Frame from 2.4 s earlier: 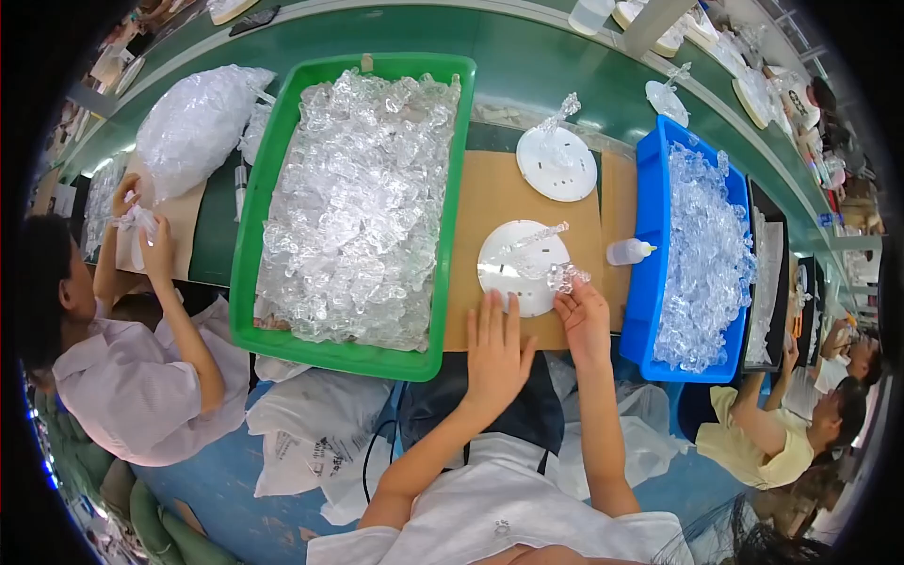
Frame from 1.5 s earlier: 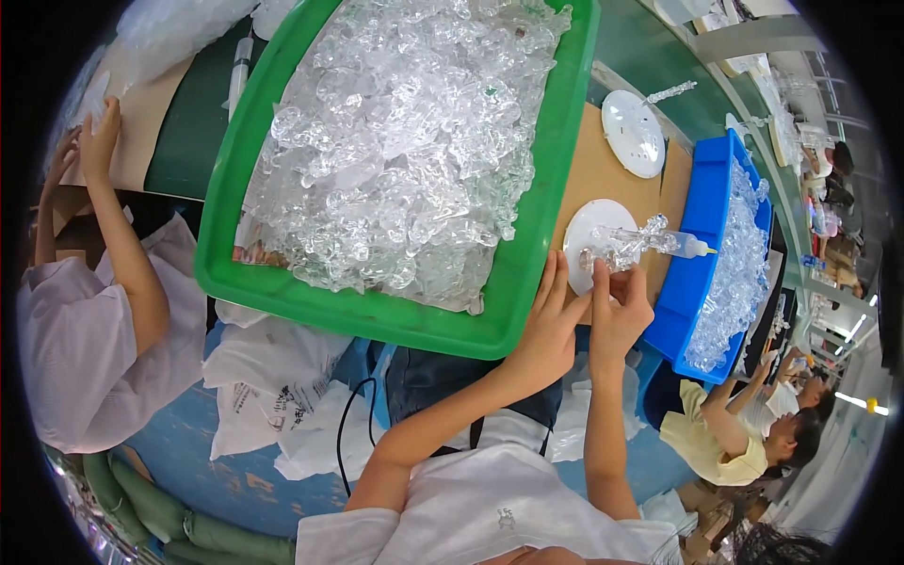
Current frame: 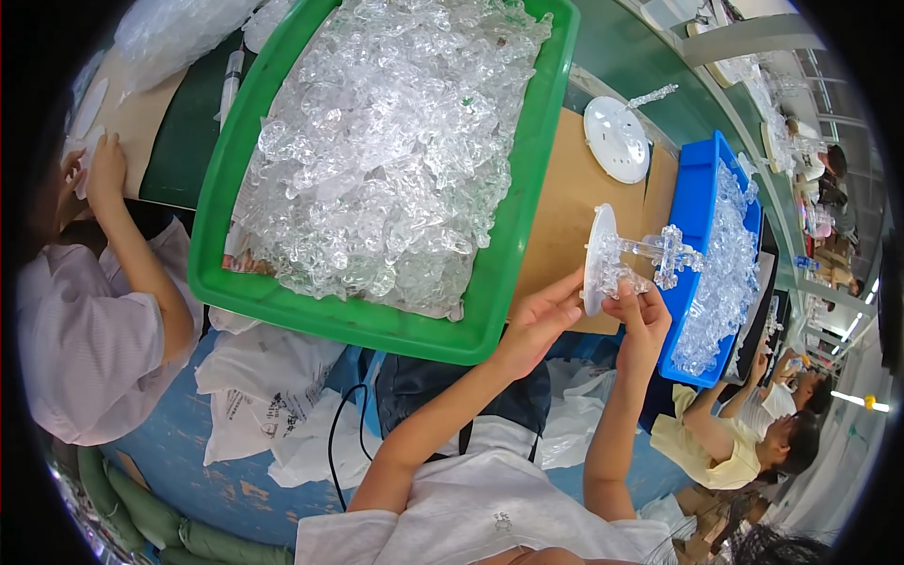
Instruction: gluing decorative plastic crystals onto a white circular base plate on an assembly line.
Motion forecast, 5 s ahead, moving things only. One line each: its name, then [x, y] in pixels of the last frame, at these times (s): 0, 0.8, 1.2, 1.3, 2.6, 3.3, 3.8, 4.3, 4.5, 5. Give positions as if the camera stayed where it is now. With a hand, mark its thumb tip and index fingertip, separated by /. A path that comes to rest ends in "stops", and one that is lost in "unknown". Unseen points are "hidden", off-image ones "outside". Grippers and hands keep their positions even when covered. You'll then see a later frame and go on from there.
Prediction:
white round base plate with crystal cross: [600, 260] [563, 227] stops
small glue bottle with yellow nozzle: [670, 250] [670, 250] [670, 250] [670, 250] [670, 250] [624, 318] [599, 322] [583, 334] [579, 334] [588, 332]
clear plastic crystal figure: [621, 282] [547, 235] [525, 230] [525, 230] [525, 230] [525, 230] [525, 230] [525, 230] [525, 230] [528, 239]
small clear plastic crystal: hidden hidden hidden [685, 305] [563, 254] stops
left hand: [578, 309]/[589, 263] [518, 329]/[505, 273] [514, 345]/[531, 324] [523, 344]/[540, 326] [526, 293]/[548, 264] [538, 302]/[555, 268] [539, 302]/[562, 268] [535, 303]/[561, 268] [534, 303]/[561, 268] [519, 292]/[532, 251]
right hand: [625, 282]/[621, 274] [545, 243]/[564, 240] [688, 316]/[700, 304] [688, 316]/[697, 302] [565, 256]/[576, 249] [587, 321]/[616, 303] [568, 326]/[592, 302] [550, 339]/[575, 311] [548, 340]/[572, 312] [560, 338]/[584, 312]

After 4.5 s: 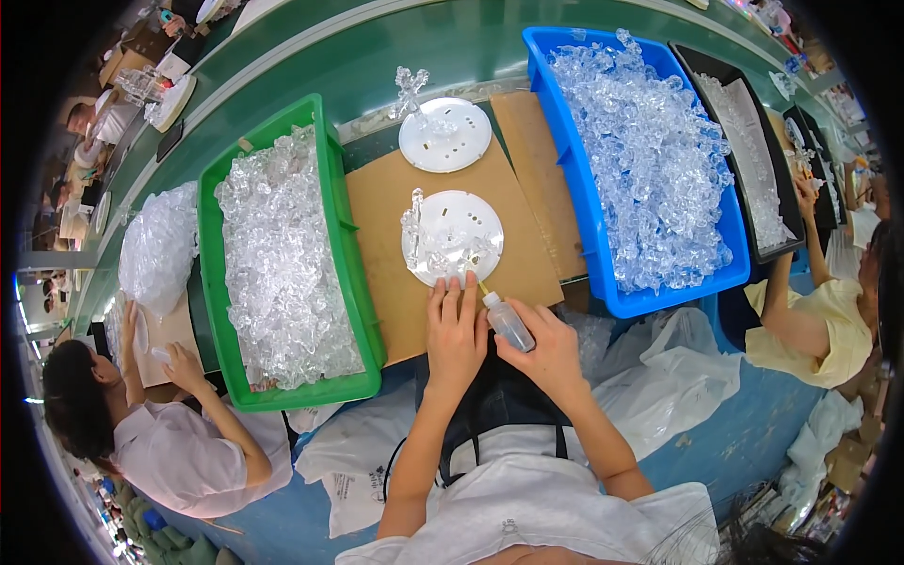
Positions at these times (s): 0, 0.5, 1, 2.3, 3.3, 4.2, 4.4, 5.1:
white round base plate with crystal cross: [452, 239] [454, 240] hidden hidden [475, 238] outside [401, 2] [401, 2]
white round base plate with crystal cross: hidden hidden hidden [215, 128] [215, 128] [215, 128] [215, 128] [241, 54]
small glue bottle with yellow nozzle: [508, 323] [518, 317] [518, 318] [507, 330] [551, 255] [554, 215] stops
clear plastic crystal figure: [442, 261] [446, 265] hidden hidden [481, 260] hidden hidden hidden
small clear plastic crystal: [479, 250] [481, 253] hidden hidden [513, 239] hidden hidden hidden
left hand: [479, 313]/[471, 274] [453, 314]/[434, 279] unknown
right hand: [503, 339]/[512, 302] [513, 332]/[523, 295] [513, 331]/[523, 296] [507, 344]/[516, 309] [529, 274]/[560, 239] [573, 327]/[581, 301] [566, 318]/[570, 297] [582, 347]/[579, 333]

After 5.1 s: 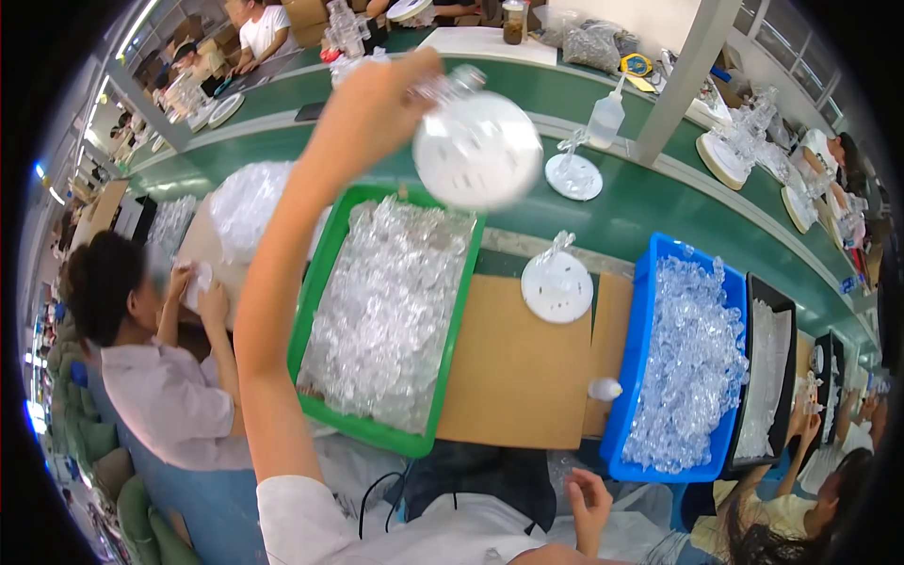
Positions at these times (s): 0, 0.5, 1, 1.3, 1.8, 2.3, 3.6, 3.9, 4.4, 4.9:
white round base plate with crystal cross: [477, 151] [500, 364] [500, 364] [500, 364] [506, 352] [531, 386] [513, 356] stops
clear plastic crystal figure: hidden hidden [377, 290] [528, 422] [542, 402] [542, 406] [495, 364] stops
small clear plastic crystal: hidden hidden hidden hidden hidden hidden hidden [690, 387] [528, 375] [523, 373]
left hand: [434, 102]/[433, 74] [466, 318]/[470, 282] [402, 293]/[398, 270] [511, 414]/[511, 400] [494, 375]/[474, 348] [512, 417]/[506, 389] [469, 436]/[468, 413] [479, 433]/[483, 417] [488, 416]/[498, 394] [496, 414]/[503, 385]
right hand: [571, 484]/[574, 473] [559, 504]/[560, 490] [549, 482]/[557, 462] [530, 421]/[537, 401] [538, 401]/[540, 395] [538, 413]/[549, 399] [630, 395]/[643, 378] [677, 394]/[685, 385] [537, 389]/[530, 375] [562, 414]/[580, 396]

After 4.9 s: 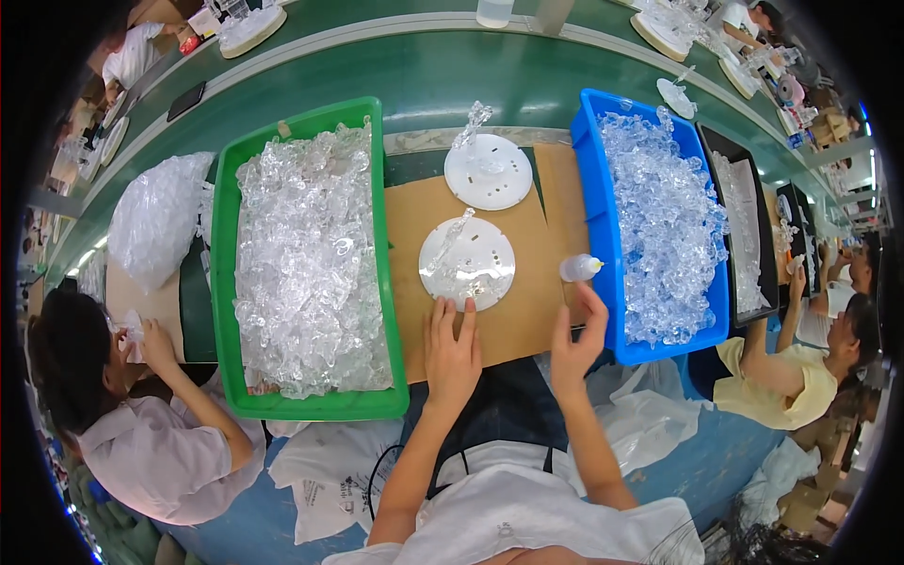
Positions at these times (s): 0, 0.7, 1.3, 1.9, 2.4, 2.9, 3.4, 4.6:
white round base plate with crystal cross: [466, 264] [466, 264] [472, 263] [478, 262] [491, 263] stops
small glue bottle with yellow nozzle: [579, 267] [537, 333] [523, 338] [519, 343] [536, 339] [545, 348] [541, 342] [528, 350]
clear plastic crystal figure: [448, 280] [448, 280] [459, 282] [471, 284] [488, 286] [487, 286] [491, 287] [497, 285]
small clear plastic crystal: [483, 281] [483, 281] [489, 277] [495, 273] [511, 271] [514, 270] [517, 267] [526, 259]
right hand: [544, 310]/[558, 285] [533, 345]/[548, 329] [518, 350]/[531, 330] [513, 353]/[525, 335] [529, 352]/[542, 336] [536, 359]/[551, 344] [531, 354]/[547, 339] [524, 361]/[538, 347]

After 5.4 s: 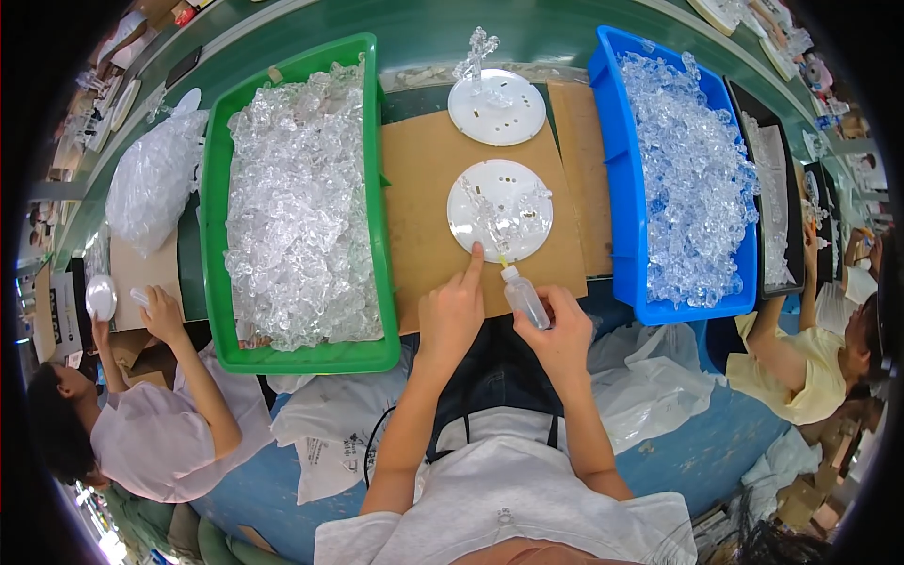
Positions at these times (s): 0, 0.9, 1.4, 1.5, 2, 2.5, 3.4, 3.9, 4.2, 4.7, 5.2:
white round base plate with crystal cross: [499, 210] [500, 211] [500, 210] [500, 210] [486, 204] outside outside stops
white round base plate with crystal cross: [185, 106] [185, 106] [185, 106] [185, 106] [185, 106] [185, 106] [281, 24] outside [440, 193] [437, 208] [437, 208]
small glue bottle with yellow nozzle: [524, 298] [543, 304] [593, 195] stops
clear plastic crystal figure: hidden hidden hidden hidden hidden hidden hidden hidden hidden [510, 277] [511, 219]
left hand: [473, 286]/[477, 241] [472, 282]/[478, 242] [468, 281]/[466, 247] [470, 282]/[469, 247] [472, 285]/[471, 254] [487, 293]/[481, 270] [478, 296]/[477, 278] [305, 288]/[298, 260] [327, 240]/[312, 222] [513, 303]/[489, 287] [530, 301]/[500, 253]
right hand: [520, 312]/[537, 299] [538, 317]/[553, 304] [575, 207]/[603, 195] [579, 203]/[610, 192] [497, 210]/[504, 174] outside [285, 14]/[286, 14] outside [481, 131]/[465, 125] [509, 275]/[503, 244] [524, 216]/[519, 203]

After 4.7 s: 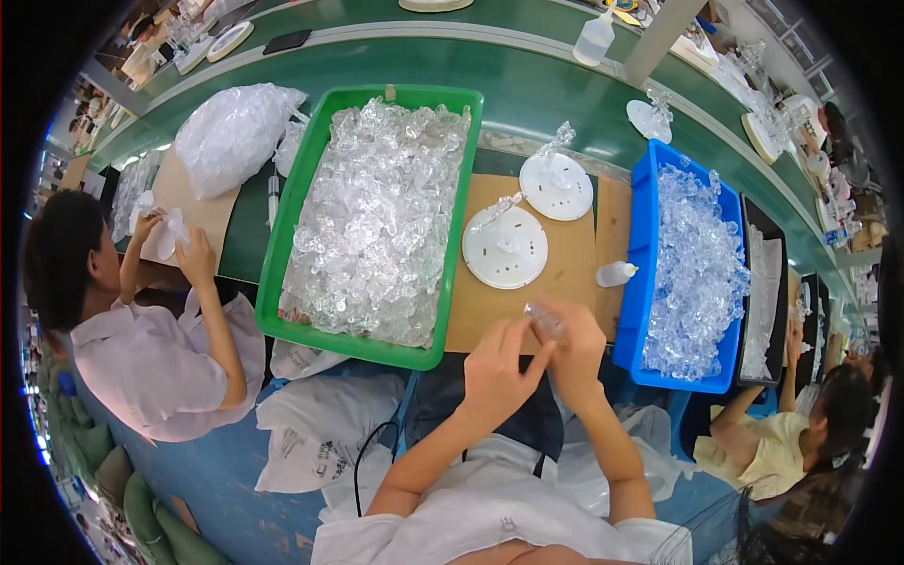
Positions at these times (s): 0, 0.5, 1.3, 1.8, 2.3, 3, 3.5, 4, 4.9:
white round base plate with crystal cross: [504, 247] [504, 247] [503, 263] [504, 262] [519, 254] [525, 261] stops
clear plastic crystal figure: [542, 319] [544, 279] [523, 272] [528, 269] [528, 264] [513, 270] stops
small clear plastic crystal: hidden hidden hidden hidden hidden hidden [664, 288] [571, 293] [543, 279]
left hand: [536, 343]/[521, 326] [541, 352]/[527, 305] [521, 332]/[531, 300] [519, 344]/[533, 299] [523, 322]/[534, 293] [498, 348]/[514, 299] [490, 347]/[513, 300] [493, 349]/[515, 301] [494, 343]/[510, 295]
right hand: [537, 321]/[540, 295] [554, 280]/[552, 269] [523, 274]/[543, 271] [532, 271]/[550, 268] [528, 266]/[549, 261] [663, 269]/[664, 254] [662, 292]/[668, 281] [604, 306]/[597, 297] [548, 289]/[551, 281]

